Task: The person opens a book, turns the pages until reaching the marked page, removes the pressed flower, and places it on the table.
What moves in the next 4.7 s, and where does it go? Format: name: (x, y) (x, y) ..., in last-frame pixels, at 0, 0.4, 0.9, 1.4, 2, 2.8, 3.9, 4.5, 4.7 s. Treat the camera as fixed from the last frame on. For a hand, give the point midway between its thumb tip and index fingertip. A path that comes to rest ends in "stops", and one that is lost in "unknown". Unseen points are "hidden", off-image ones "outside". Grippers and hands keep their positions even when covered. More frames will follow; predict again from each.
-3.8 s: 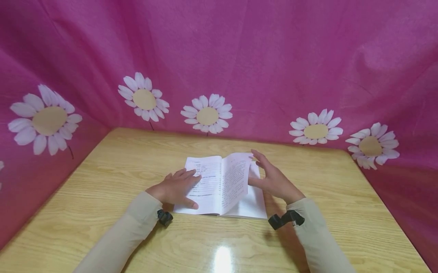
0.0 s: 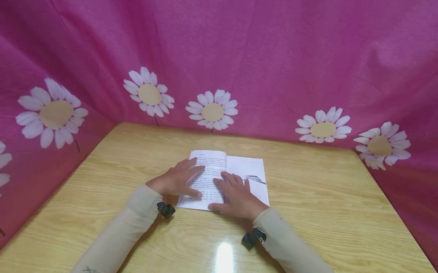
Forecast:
right hand: (214, 190) (213, 190) (244, 169) (253, 175) (253, 177) (250, 180) (251, 178) (249, 174) (248, 172)

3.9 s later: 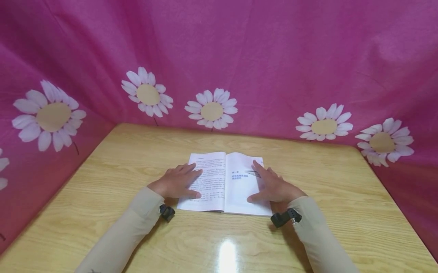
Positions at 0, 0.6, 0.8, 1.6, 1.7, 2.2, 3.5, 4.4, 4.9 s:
right hand: (251, 178) (250, 173) (249, 171) (248, 165) (247, 168) (251, 167) (232, 178) (224, 181) (219, 185)

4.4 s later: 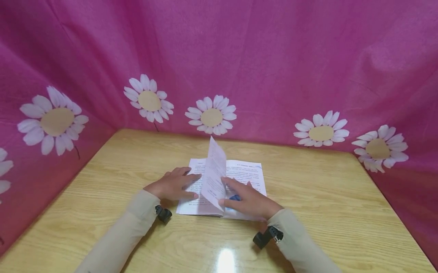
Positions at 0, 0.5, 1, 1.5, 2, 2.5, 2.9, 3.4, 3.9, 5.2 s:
left hand: (203, 183) (196, 175) (192, 163) (199, 174) (205, 188) stops
right hand: (223, 186) (219, 190) (216, 193) (214, 195) (215, 194) (238, 177) (248, 178) (249, 183) (249, 183) (247, 172)

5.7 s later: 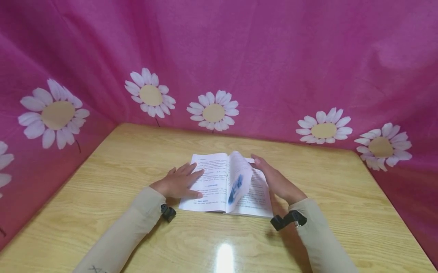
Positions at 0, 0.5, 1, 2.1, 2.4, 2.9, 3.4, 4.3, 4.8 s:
right hand: (255, 156) (252, 157) (242, 168) (222, 182) (222, 184) (220, 187) (220, 187) (224, 181) (246, 173)

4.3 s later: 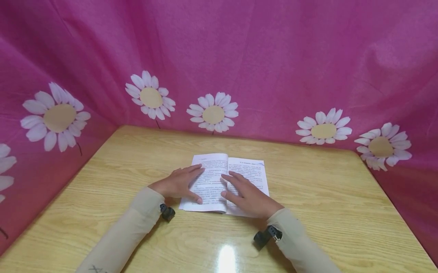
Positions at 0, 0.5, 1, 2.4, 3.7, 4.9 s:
right hand: (225, 182) (246, 174) (254, 175) (254, 176) (262, 155) (249, 163)

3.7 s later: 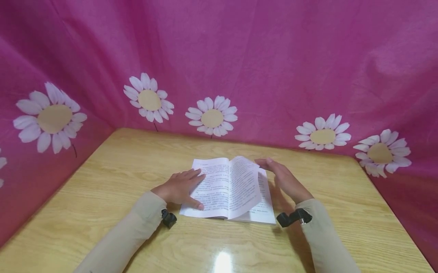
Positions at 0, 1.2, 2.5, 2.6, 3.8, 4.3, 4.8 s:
right hand: (261, 159) (248, 168) (226, 184) (226, 184) (220, 189) stops

